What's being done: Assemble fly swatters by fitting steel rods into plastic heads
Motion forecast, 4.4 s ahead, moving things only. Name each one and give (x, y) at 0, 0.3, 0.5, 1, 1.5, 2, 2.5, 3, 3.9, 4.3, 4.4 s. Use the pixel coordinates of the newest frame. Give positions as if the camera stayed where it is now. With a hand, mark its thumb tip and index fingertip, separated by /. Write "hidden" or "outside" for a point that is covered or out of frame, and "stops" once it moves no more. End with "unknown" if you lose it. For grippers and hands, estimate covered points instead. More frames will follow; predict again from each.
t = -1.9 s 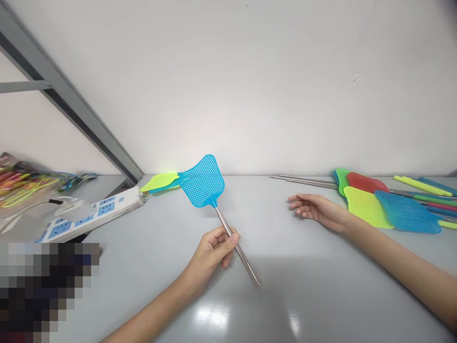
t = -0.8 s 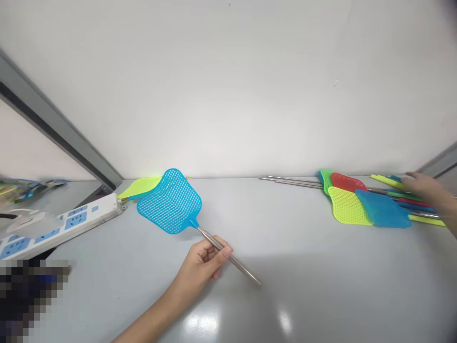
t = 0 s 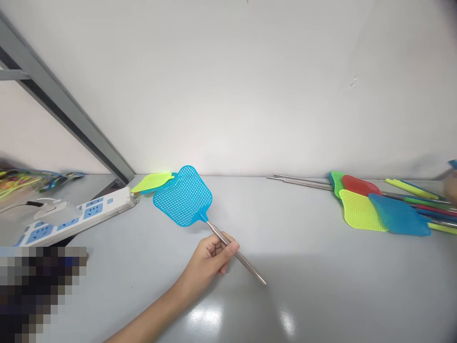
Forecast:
blue fly swatter with steel rod: (201, 215) (202, 215) (202, 215) (198, 215) (185, 221) (174, 221) (174, 218) (175, 220) (178, 221) stops
blue handle grip: hidden hidden (315, 204) (267, 237) (268, 232) (271, 234) (270, 238) stops
left hand: (238, 243)/(237, 251) (237, 243)/(237, 251) (237, 243)/(237, 250) (235, 240)/(235, 247) (227, 234)/(234, 232) (216, 223)/(224, 224) (214, 222)/(222, 221) (215, 223)/(223, 221) (218, 226)/(226, 228) (220, 228)/(228, 228) (222, 229)/(229, 229)

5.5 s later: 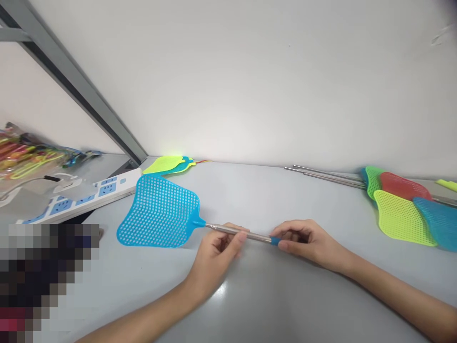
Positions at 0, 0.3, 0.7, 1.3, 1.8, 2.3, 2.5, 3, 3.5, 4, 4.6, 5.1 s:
blue fly swatter with steel rod: (195, 222) (198, 227) (190, 213) (187, 247) (190, 253) (193, 268) (194, 273) (193, 276) (194, 272) (197, 265) (208, 214) (210, 210)
blue handle grip: (289, 244) (290, 245) (280, 240) (285, 239) (288, 243) (289, 244) (290, 247) (290, 255) (290, 250) (295, 242) (295, 227) (294, 225)
left hand: (246, 234)/(250, 237) (251, 239)/(256, 238) (235, 224)/(244, 225) (244, 241)/(247, 258) (243, 237)/(245, 275) (251, 249)/(242, 279) (252, 255)/(242, 281) (255, 262)/(240, 281) (254, 262)/(240, 277) (238, 231)/(244, 245) (132, 177)/(184, 171) (153, 180)/(189, 166)
right hand: (281, 245)/(271, 239) (280, 247)/(270, 242) (284, 235)/(270, 231) (286, 241)/(278, 246) (287, 245)/(283, 254) (288, 246)/(285, 255) (288, 248)/(286, 257) (286, 262)/(292, 271) (289, 252)/(289, 266) (296, 239)/(292, 255) (296, 224)/(288, 235) (294, 224)/(289, 235)

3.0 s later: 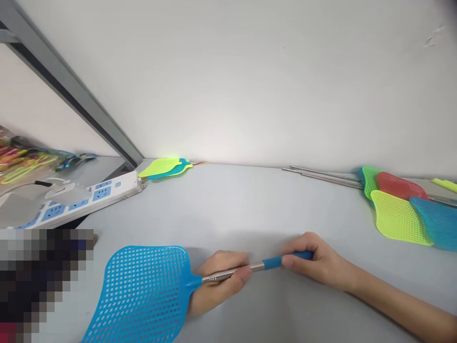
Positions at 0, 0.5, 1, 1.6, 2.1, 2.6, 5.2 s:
blue fly swatter with steel rod: (189, 283) (189, 280) (193, 272) (204, 219) (206, 215) (206, 218) (201, 315)
blue handle grip: (288, 259) (288, 254) (293, 246) (293, 230) (292, 229) (292, 230) hidden
left hand: (252, 268)/(237, 287) (251, 267)/(237, 284) (235, 237)/(241, 250) (124, 183)/(179, 175) (146, 186)/(184, 170) (149, 189)/(182, 169) (248, 285)/(247, 313)
right hand: (284, 267)/(290, 276) (286, 257)/(287, 270) (294, 243)/(290, 259) (293, 228)/(286, 239) stops

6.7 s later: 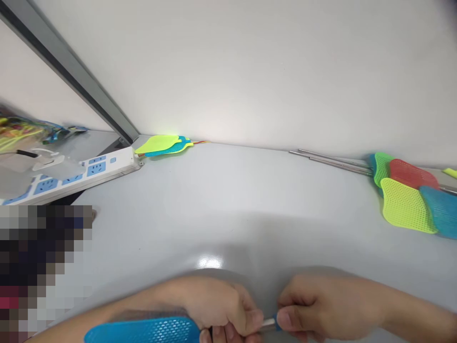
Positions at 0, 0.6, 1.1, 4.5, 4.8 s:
blue fly swatter with steel rod: (193, 333) (183, 340) (192, 322) hidden (168, 320)
blue handle grip: (289, 320) hidden hidden (334, 324) (314, 316)
left hand: (263, 339)/outside outside (265, 312)/outside unknown
right hand: (283, 319)/(309, 342) (283, 329)/outside (276, 313)/(297, 338) (284, 339)/(299, 339) (284, 324)/(293, 328)

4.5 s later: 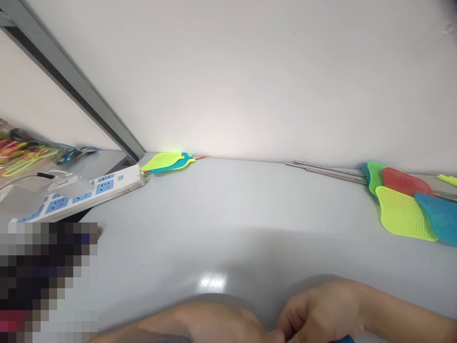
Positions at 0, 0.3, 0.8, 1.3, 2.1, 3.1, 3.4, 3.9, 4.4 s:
blue fly swatter with steel rod: hidden (172, 338) (198, 320) (213, 244) (233, 221) (234, 220) (234, 221) (234, 222) (231, 226)
blue handle grip: (339, 340) (318, 332) (309, 316) (300, 299) (291, 311) (290, 310) (290, 310) (290, 311) (294, 313)
right hand: outside (288, 341)/outside (283, 312)/(292, 341) (278, 274)/(274, 304) (274, 279)/(270, 303) (273, 277)/(268, 303) (273, 278)/(270, 302) (274, 278)/(270, 304) (274, 279)/(278, 307)

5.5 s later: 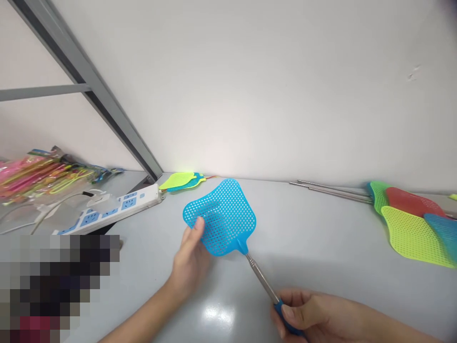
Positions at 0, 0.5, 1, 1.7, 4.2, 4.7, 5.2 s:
blue fly swatter with steel rod: (240, 244) (240, 243) (238, 244) (241, 238) hidden outside outside
blue handle grip: (293, 324) (292, 323) (291, 323) (302, 326) hidden hidden hidden
left hand: (206, 218)/(218, 209) (205, 209)/(208, 194) (207, 208)/(209, 199) (201, 200)/(217, 201) (221, 212)/(224, 213) stops
right hand: (284, 311)/(285, 329) (283, 310)/(283, 330) (279, 302)/(278, 327) (282, 295)/(275, 315) unknown

